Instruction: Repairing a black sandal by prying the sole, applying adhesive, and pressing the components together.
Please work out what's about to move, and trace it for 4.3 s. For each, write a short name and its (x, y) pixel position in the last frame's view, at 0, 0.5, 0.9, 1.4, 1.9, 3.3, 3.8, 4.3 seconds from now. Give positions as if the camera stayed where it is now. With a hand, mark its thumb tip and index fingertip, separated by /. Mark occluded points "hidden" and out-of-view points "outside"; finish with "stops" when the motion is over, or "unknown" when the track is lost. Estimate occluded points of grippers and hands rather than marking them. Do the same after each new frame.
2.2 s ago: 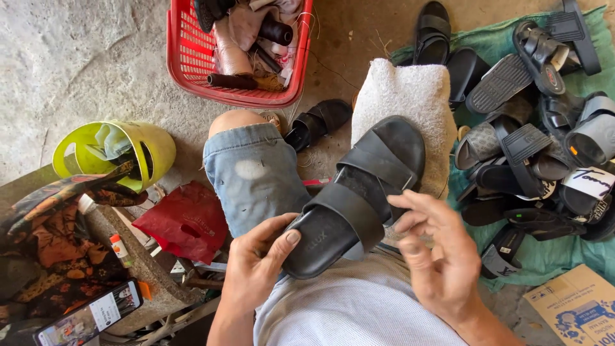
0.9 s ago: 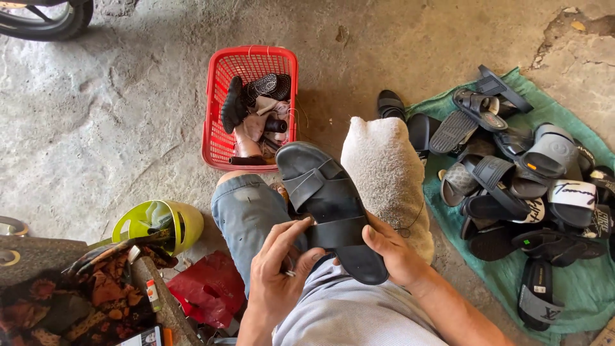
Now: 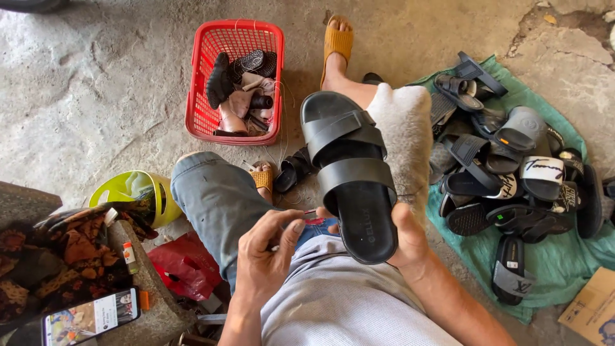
black two-strap sandal: (350, 175) (357, 131) (346, 131) (344, 119) (303, 111) (318, 116) (294, 131) (276, 167)
thin metal prying tool: (274, 248) (309, 216) (264, 227) (212, 240) hidden (294, 167) (257, 170) (248, 192)
left hand: (303, 226)/(302, 217) (334, 201)/(338, 184) (326, 192)/(336, 187) (207, 216)/(204, 224) (126, 297)/(116, 290) (294, 159)/(300, 155) (258, 174)/(255, 158) (250, 190)/(239, 164)
right hand: (402, 209)/(340, 184) (359, 173)/(341, 153) (354, 172)/(351, 159) (354, 156)/(353, 121) (315, 149)/(310, 121) (315, 158)/(314, 133) (358, 228)/(338, 212) (305, 164)/(293, 142)

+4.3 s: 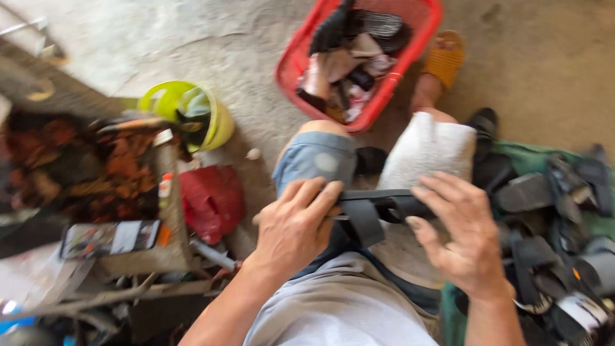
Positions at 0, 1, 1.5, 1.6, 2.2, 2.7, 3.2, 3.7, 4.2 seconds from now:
black two-strap sandal: (380, 208) (408, 207) (413, 211) (411, 209) (409, 190) (412, 192) (411, 195) (412, 195) (417, 197)
thin metal prying tool: (334, 217) hidden hidden hidden (311, 227) (309, 227) (298, 207) (318, 203) (322, 213)
left hand: (333, 211)/(342, 182) (336, 209)/(339, 196) (348, 223)/(357, 198) (342, 216)/(353, 193) (323, 204)/(335, 192) (325, 201)/(333, 191) (334, 205)/(331, 185) (341, 204)/(342, 186) (343, 211)/(348, 193)
right hand: (412, 221)/(414, 191) (485, 216)/(505, 181) (392, 236)/(404, 212) (375, 228)/(383, 201) (364, 204)/(362, 190) (362, 208)/(352, 192) (355, 205)/(352, 195) (355, 205)/(356, 197) (357, 206)/(356, 183)

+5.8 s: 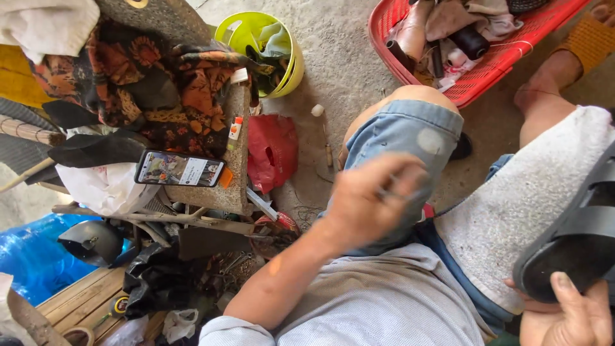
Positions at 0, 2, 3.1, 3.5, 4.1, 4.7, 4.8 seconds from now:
small white glue bottle: (317, 111) (364, 73) (465, 185) (508, 186) (516, 181) (512, 165) (510, 165)
left hand: (415, 180)/(421, 166) (372, 78)/(361, 70) (488, 207)/(491, 172) (542, 213)/(542, 189) (549, 206)/(563, 180) (550, 196)/(558, 169) (546, 195)/(555, 168)

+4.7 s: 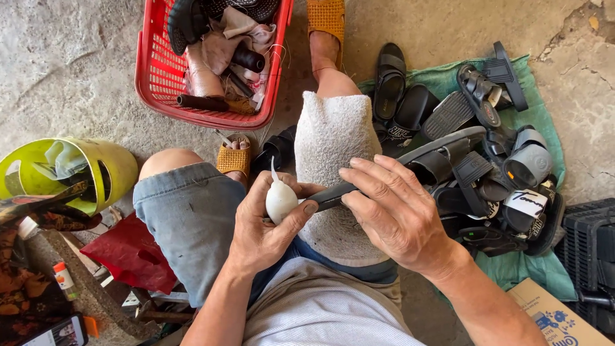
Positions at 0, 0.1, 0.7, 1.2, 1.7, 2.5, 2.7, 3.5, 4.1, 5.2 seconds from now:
black two-strap sandal: (399, 168) (400, 168) (409, 183) (406, 173) (406, 173) (398, 164) (400, 164) stops
small white glue bottle: (281, 200) (281, 199) (286, 197) (251, 218) (273, 239) (282, 236) (284, 233) (292, 228) stops
thin metal prying tool: hidden hidden hidden hidden (250, 304) (257, 302) (262, 297) (274, 294) (276, 294) (279, 294)
left hand: (312, 211)/(298, 190) (312, 210)/(297, 190) (315, 204)/(300, 186) (268, 226)/(250, 198) (281, 249)/(264, 224) (290, 242)/(269, 218) (293, 237)/(274, 212) (300, 232)/(284, 208) stops
right hand: (350, 200)/(349, 196) (350, 201)/(347, 195) (345, 204)/(346, 198) (351, 191)/(347, 183) (351, 191)/(343, 184) (338, 185)/(343, 159) (335, 182)/(339, 156) stops

